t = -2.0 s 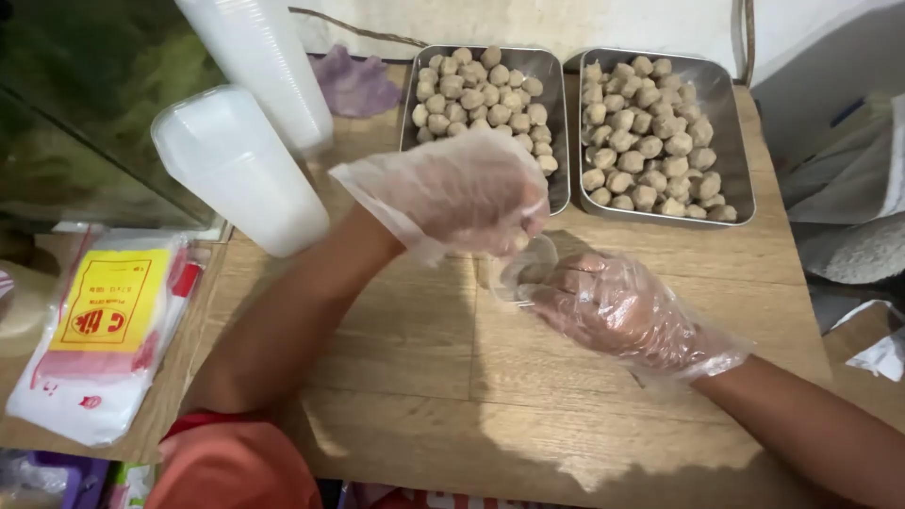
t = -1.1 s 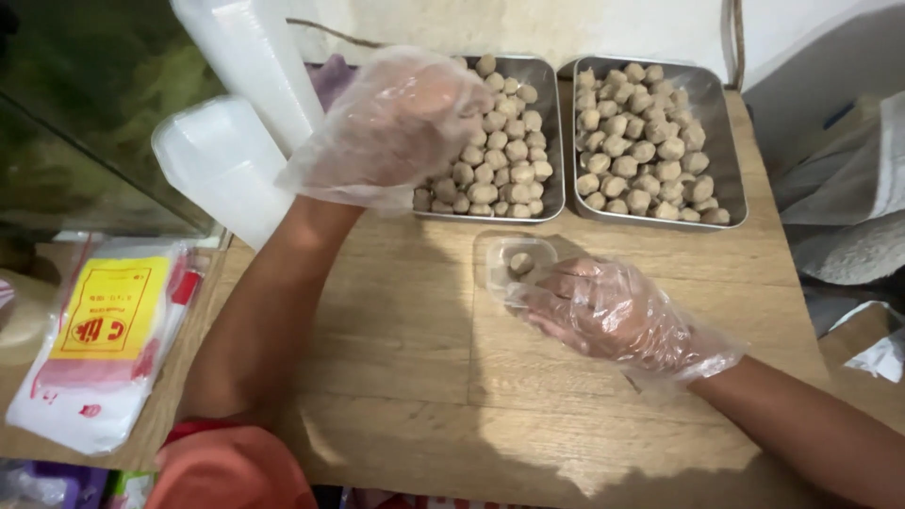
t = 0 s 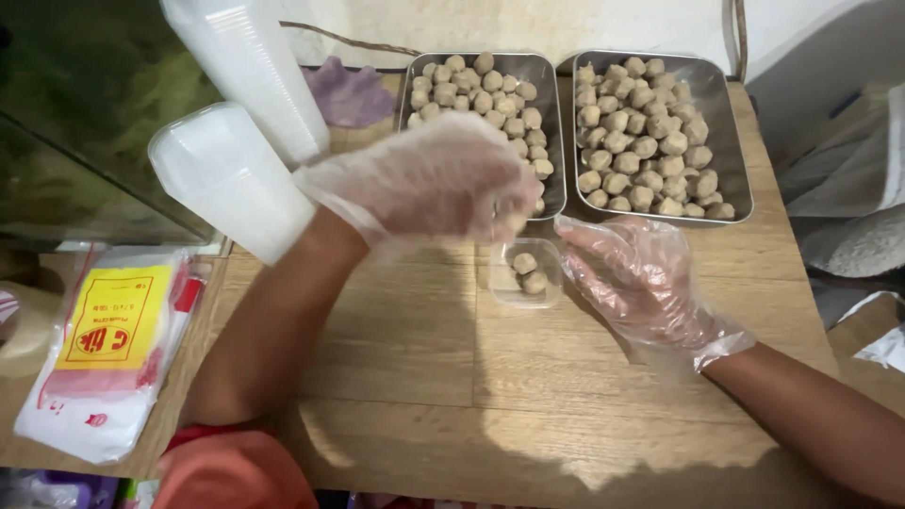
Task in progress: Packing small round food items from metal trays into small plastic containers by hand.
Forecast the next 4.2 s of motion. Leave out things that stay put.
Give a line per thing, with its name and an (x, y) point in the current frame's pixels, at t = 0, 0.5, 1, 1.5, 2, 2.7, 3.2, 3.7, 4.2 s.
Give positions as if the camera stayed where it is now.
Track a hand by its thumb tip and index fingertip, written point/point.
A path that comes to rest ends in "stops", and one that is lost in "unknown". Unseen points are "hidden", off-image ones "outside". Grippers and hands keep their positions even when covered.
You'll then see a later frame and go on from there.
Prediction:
clear plastic lid: hidden hidden hidden hidden hidden hidden (196, 117) (188, 132) (506, 243)
left hand: (506, 205)/(480, 231) (531, 252)/(518, 264) (438, 131)/(483, 95) (460, 126)/(447, 78) (502, 187)/(470, 204) (422, 209)/(432, 210) (236, 194)/(209, 100) (237, 175)/(153, 111) (521, 280)/(527, 217)
right hand: (593, 247)/(625, 234) (604, 231)/(544, 236) (553, 270)/(535, 251) (559, 261)/(570, 241) (589, 254)/(577, 244) (573, 251)/(569, 244) (553, 249)/(548, 247) (558, 251)/(569, 256) (596, 236)/(600, 213)

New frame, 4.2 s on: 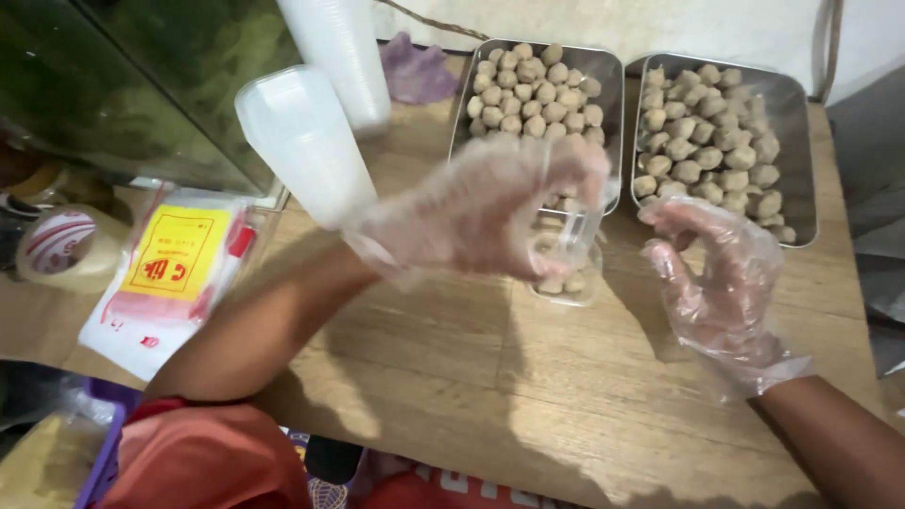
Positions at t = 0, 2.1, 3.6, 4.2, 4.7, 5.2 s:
small clear plastic container: (564, 274) (609, 345) hidden hidden hidden hidden
small clear plastic container: hidden hidden (571, 272) (571, 271) (555, 257) (561, 257)
clear plastic lid: (563, 226) (612, 340) hidden hidden hidden hidden
left hand: (571, 265)/(591, 201) (557, 333)/(608, 284) (564, 211)/(581, 187) (512, 177)/(495, 173) (532, 188)/(502, 167) (556, 256)/(561, 244)
right hand: (656, 232)/(663, 209) (371, 8)/outside (594, 261)/(557, 242) (614, 233)/(552, 251) (550, 305)/(548, 284) (599, 260)/(547, 258)

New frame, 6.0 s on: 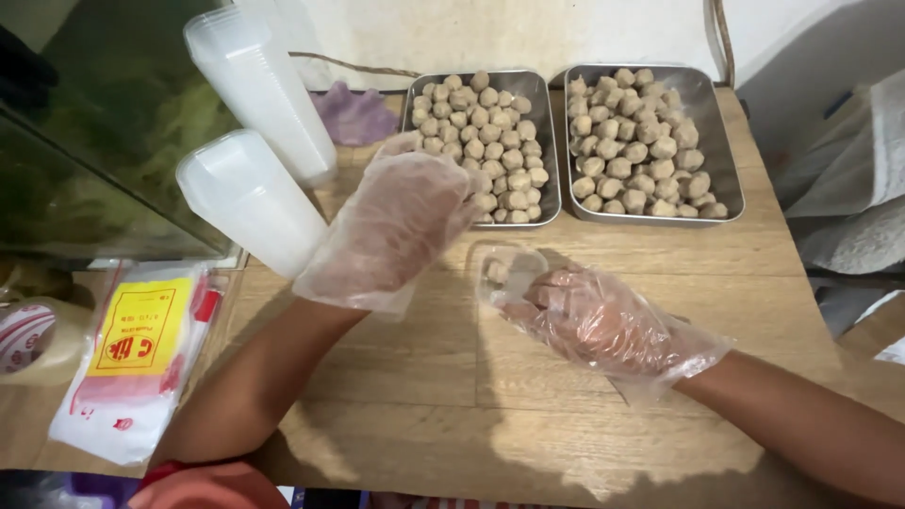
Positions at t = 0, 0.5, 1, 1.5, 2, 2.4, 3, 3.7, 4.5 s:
small beige meatball: hidden hidden hidden hidden hidden hidden (522, 263) (490, 305) (490, 305)
left hand: (430, 209)/(431, 215) (481, 215)/(461, 204) (519, 288)/(529, 274) (487, 212)/(485, 209) (511, 90)/(502, 105) (520, 94)/(505, 99) (520, 266)/(523, 265) (495, 238)/(510, 232) (445, 132)/(456, 115)
right hand: (552, 258)/(497, 285) (541, 261)/(494, 284) (546, 272)/(510, 283) (539, 252)/(509, 256) (539, 293)/(524, 274) (531, 322)/(531, 316) (543, 250)/(506, 275) (549, 273)/(500, 309) (550, 283)/(501, 306)

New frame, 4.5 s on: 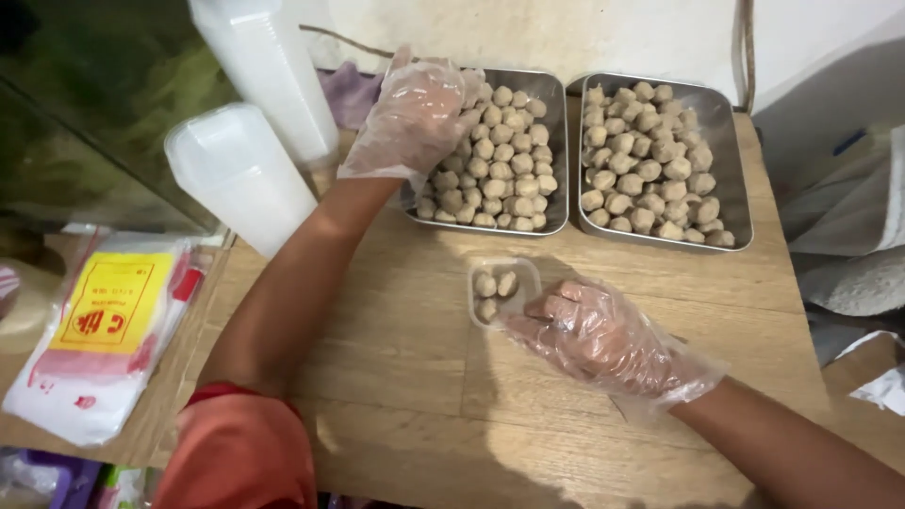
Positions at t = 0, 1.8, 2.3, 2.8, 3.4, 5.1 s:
small clear plastic container: (503, 291) (501, 294) (501, 294) (501, 294) (502, 299) (554, 344)
clear plastic lid: hidden (204, 131) (206, 135) (192, 107) (503, 291) (549, 339)
left hand: (459, 125)/(471, 108) (247, 199)/(232, 115) (239, 200)/(222, 110) (232, 192)/(220, 53) (496, 336)/(508, 263) (526, 371)/(540, 341)
right hand: (552, 293)/(501, 312) (574, 321)/(558, 305) (591, 284)/(540, 297) (563, 302)/(552, 310) (505, 333)/(532, 239) (264, 37)/(245, 22)

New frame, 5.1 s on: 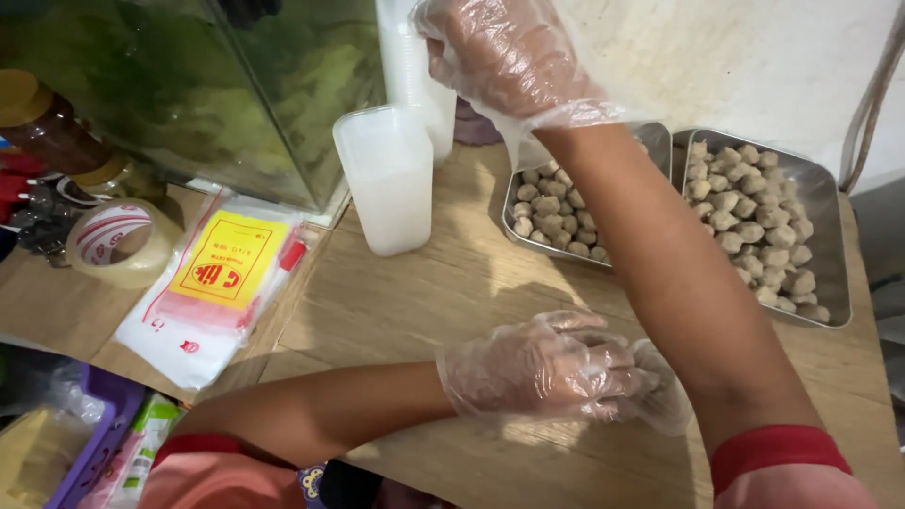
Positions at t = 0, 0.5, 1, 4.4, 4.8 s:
small clear plastic container: (656, 385) (666, 400) hidden hidden hidden
small clear plastic container: hidden hidden (492, 27) (603, 336) (613, 336)
clear plastic lid: (656, 379) (666, 396) hidden hidden hidden
small beige meatball: hidden hidden hidden (641, 279) (611, 332)
left hand: (624, 405)/(648, 379) (623, 418)/(656, 390) (612, 430)/(665, 414) (643, 279)/(631, 282) (604, 346)/(615, 324)
right hand: (437, 48)/(423, 32) (523, 94)/(455, 3) (508, 20)/outside (626, 373)/(619, 363) (640, 380)/(634, 370)

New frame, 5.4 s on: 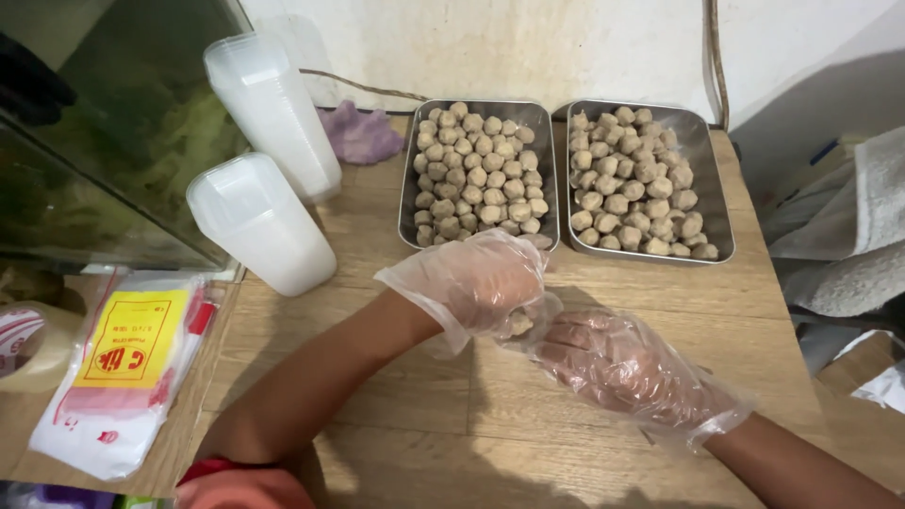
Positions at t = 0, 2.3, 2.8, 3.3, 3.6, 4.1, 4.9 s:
small beige meatball: (519, 324) hidden (496, 332) stops
small beige meatball: hidden hidden hidden hidden hidden (510, 298) (493, 311)
left hand: (533, 314)/(535, 294) (532, 317)/(536, 317) (444, 200)/(413, 204) (441, 214)/(422, 216) (457, 220)/(440, 219) (513, 298)/(493, 299) (439, 200)/(435, 204)
right hand: (555, 357)/(544, 353) (565, 328)/(546, 336) (561, 329)/(529, 338) (552, 341)/(533, 344) (549, 350)/(531, 351) (547, 351)/(534, 346) (550, 343)/(534, 334)

